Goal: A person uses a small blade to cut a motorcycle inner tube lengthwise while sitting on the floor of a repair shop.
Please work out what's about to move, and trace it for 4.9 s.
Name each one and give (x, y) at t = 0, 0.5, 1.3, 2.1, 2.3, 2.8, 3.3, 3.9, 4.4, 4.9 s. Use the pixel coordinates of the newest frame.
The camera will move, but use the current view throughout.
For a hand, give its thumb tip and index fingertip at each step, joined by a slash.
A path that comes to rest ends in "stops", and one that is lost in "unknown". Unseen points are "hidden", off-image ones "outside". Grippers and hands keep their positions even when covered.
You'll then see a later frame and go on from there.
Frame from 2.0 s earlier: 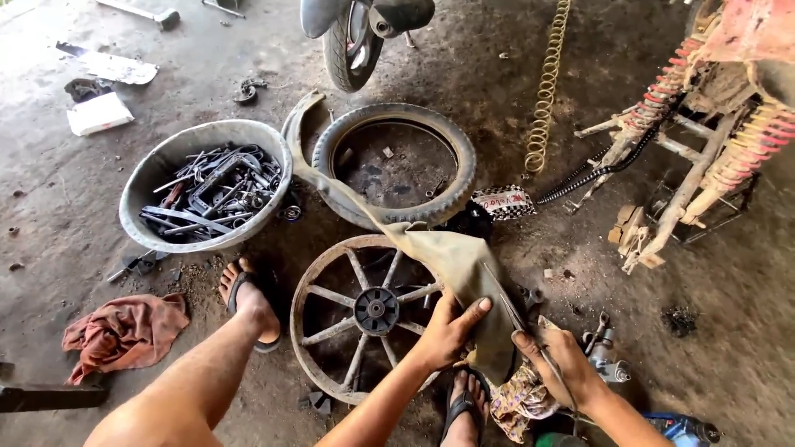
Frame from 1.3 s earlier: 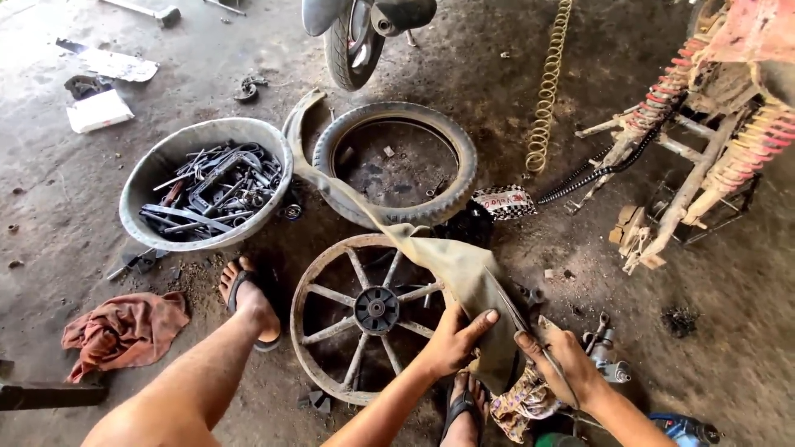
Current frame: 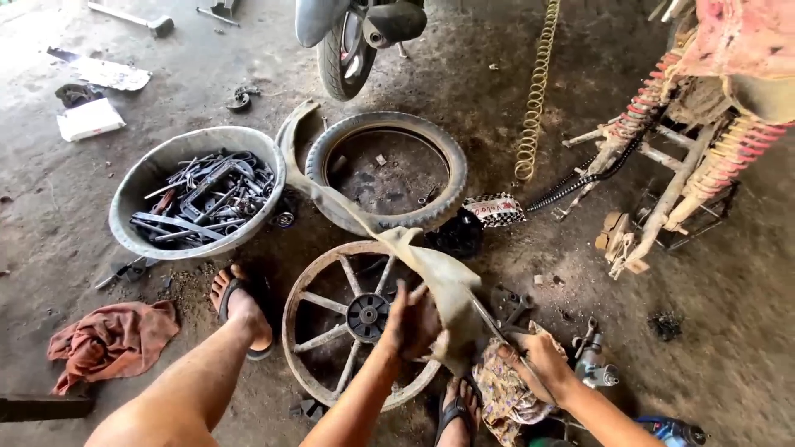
grey rubber inner tube: (441, 276) (433, 242) (442, 253) (447, 260) (447, 260) (448, 264) (451, 269) (451, 276) (449, 280) (441, 270)
large metal scissors: (504, 340) (516, 333) (509, 340) (514, 336) (511, 334) (511, 330) (512, 331) (514, 332) (516, 333) (534, 346)
left hand: (418, 289)/(453, 284) (440, 264)/(439, 254) (462, 293)/(446, 261) (468, 299)/(454, 272) (469, 298)/(456, 275) (475, 308)/(462, 277) (476, 317)/(461, 281) (486, 330)/(468, 289) (470, 315)/(469, 297) (433, 264)/(439, 250)
right hand: (499, 351)/(489, 344) (510, 352)/(510, 360) (505, 351)/(506, 360) (512, 346)/(512, 356) (510, 347)/(516, 360) (512, 346)/(522, 359) (510, 342)/(525, 359) (509, 337)/(520, 355) (507, 338)/(504, 347) (522, 364)/(528, 368)

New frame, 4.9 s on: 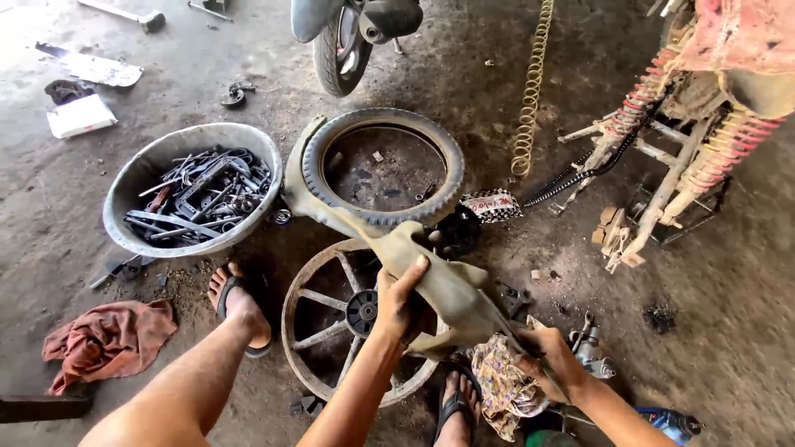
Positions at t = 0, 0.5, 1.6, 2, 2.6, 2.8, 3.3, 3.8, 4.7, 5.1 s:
grey rubber inner tube: (429, 271) (440, 290) (478, 283) (471, 273) (473, 306) (472, 305) (458, 271) (464, 273) (473, 283) (476, 289)
large metal scissors: (519, 343) (487, 318) (516, 309) (509, 322) (508, 330) (509, 342) (501, 336) (508, 335) (515, 335) (519, 335)
left hand: (420, 266)/(426, 251) (394, 258)/(422, 258) (449, 263)/(433, 298) (445, 270)/(459, 295) (434, 276)/(456, 300) (440, 272)/(461, 298) (472, 294)/(461, 274) (483, 303)/(464, 278) (497, 318)/(481, 293) (503, 328)/(487, 301)
right hand: (509, 360)/(514, 365) (483, 325)/(487, 336) (520, 322)/(515, 339) (513, 337)/(509, 357) (508, 343)/(508, 365) (509, 352)/(512, 365) (505, 352)/(514, 367) (505, 346)/(515, 363) (514, 345)/(519, 362) (516, 346)/(518, 360)

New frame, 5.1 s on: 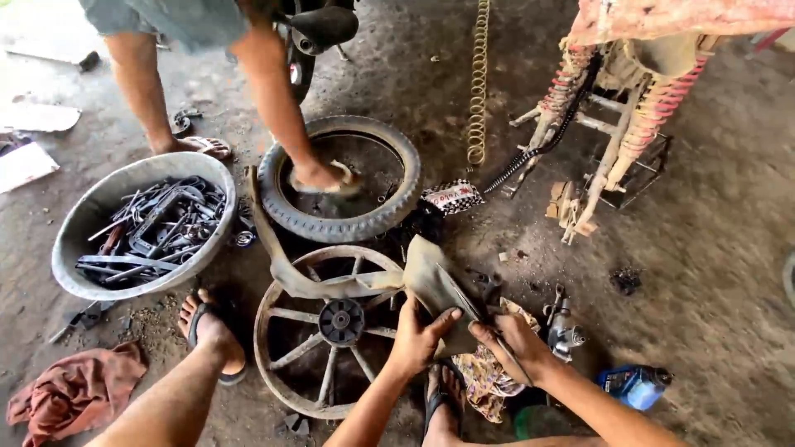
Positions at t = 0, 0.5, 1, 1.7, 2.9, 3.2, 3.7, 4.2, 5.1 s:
grey rubber inner tube: (429, 278) (432, 282) (435, 285) (408, 271) (418, 274) (417, 274) (422, 277) (415, 289) (366, 278)
large metal scissors: (477, 318) (479, 322) (482, 323) (482, 329) (485, 328) (483, 328) (489, 328) (478, 326) (406, 209)
left hand: (456, 313)/(442, 289) (460, 323)/(443, 294) (464, 331)/(448, 300) (420, 290)/(411, 277) (434, 295)/(409, 261) (434, 296)/(415, 269) (439, 301)/(423, 275) (409, 258)/(403, 266) (339, 266)/(359, 263)
right hand: (472, 329)/(480, 342) (472, 331)/(485, 343) (474, 329)/(471, 332) (475, 340)/(481, 352) (475, 336)/(472, 340) (475, 337)/(473, 337) (480, 337)/(484, 341) (471, 332)/(486, 324) (514, 367)/(523, 356)

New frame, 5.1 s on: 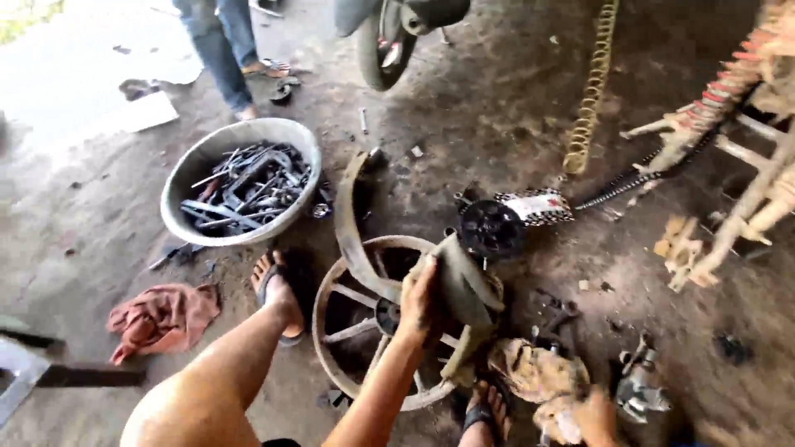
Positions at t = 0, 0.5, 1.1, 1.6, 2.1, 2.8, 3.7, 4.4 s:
grey rubber inner tube: (453, 281) (459, 304) (453, 291) (477, 308) (481, 311) (496, 320) (504, 315) (459, 303)
large metal scissors: (510, 215) (482, 146) (502, 280) (529, 397) (529, 390) (544, 383) (548, 381) (535, 394)
patterned beige rag: (547, 385) (485, 195) (281, 175) stops
left hand: (429, 262)/(448, 263) (462, 288)/(477, 293) (436, 270)/(451, 272) (448, 272)/(487, 284) (465, 289)/(477, 291) (488, 305)/(499, 310) (500, 315)/(517, 315) (476, 298)/(485, 283)
right hand: (577, 399)/(591, 390) (488, 183)/(490, 160) (485, 303)/(494, 317) (537, 416)/(521, 432) (532, 405)/(524, 427) (538, 387)/(528, 412) (537, 389)/(542, 422) (528, 415)/(534, 411)

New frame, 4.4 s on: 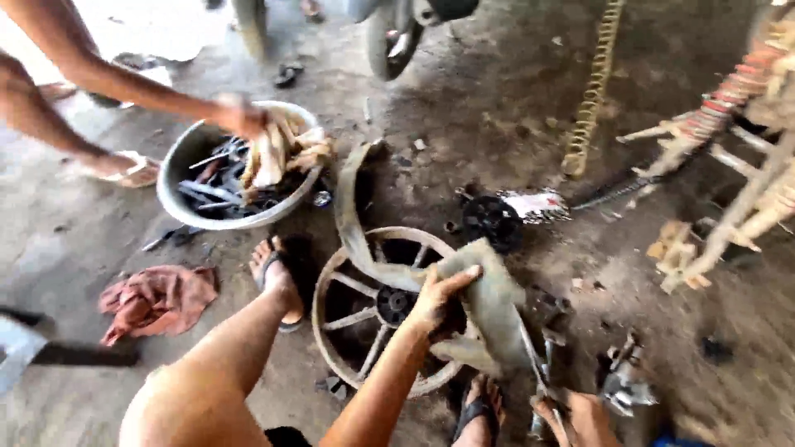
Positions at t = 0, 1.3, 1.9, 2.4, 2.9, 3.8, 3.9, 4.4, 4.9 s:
grey rubber inner tube: (478, 288) (475, 268) (487, 269) (489, 269) (500, 280) (506, 288) stops
large metal scissors: (542, 382) (550, 348) (555, 350) (559, 349) (564, 352) stops
left hand: (497, 283)/(505, 269) (482, 285)/(484, 267) (496, 286)/(492, 269) (497, 289)/(497, 270) (509, 302)/(505, 259) (519, 316)/(511, 258) (522, 321)/(510, 249) (515, 324)/(507, 248) (515, 325)/(506, 243)
right hand: (535, 402)/(540, 398) (549, 364)/(559, 383) (549, 358)/(564, 383) (550, 361)/(566, 384) (556, 359)/(575, 389) stops

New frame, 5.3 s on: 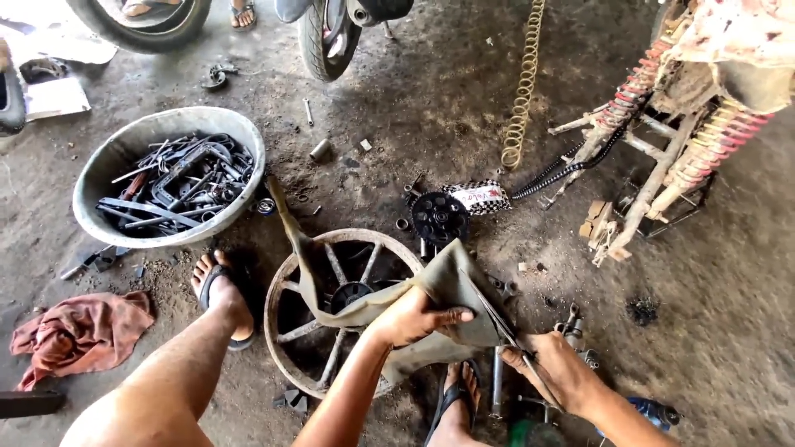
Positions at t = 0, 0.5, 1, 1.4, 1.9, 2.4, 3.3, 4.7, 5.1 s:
grey rubber inner tube: (452, 289) (436, 287) (422, 255) (420, 253) (419, 253) (419, 254) (422, 260) (427, 266) (430, 271)
left hand: (463, 319)/(455, 262) (398, 252)/(437, 257) (428, 271)/(417, 242) (419, 258)/(417, 245) (422, 259)/(419, 253) (422, 260)/(420, 256) (432, 273)/(427, 259) (437, 284)/(439, 283) (445, 293)/(442, 287)
right hand: (504, 354)/(513, 373) (506, 362)/(510, 367) (504, 361)/(499, 356) (508, 352)/(511, 360) (504, 352)/(491, 326) (508, 357)/(503, 361) (516, 351)/(502, 351) (506, 349)/(518, 360) (506, 348)/(521, 361)

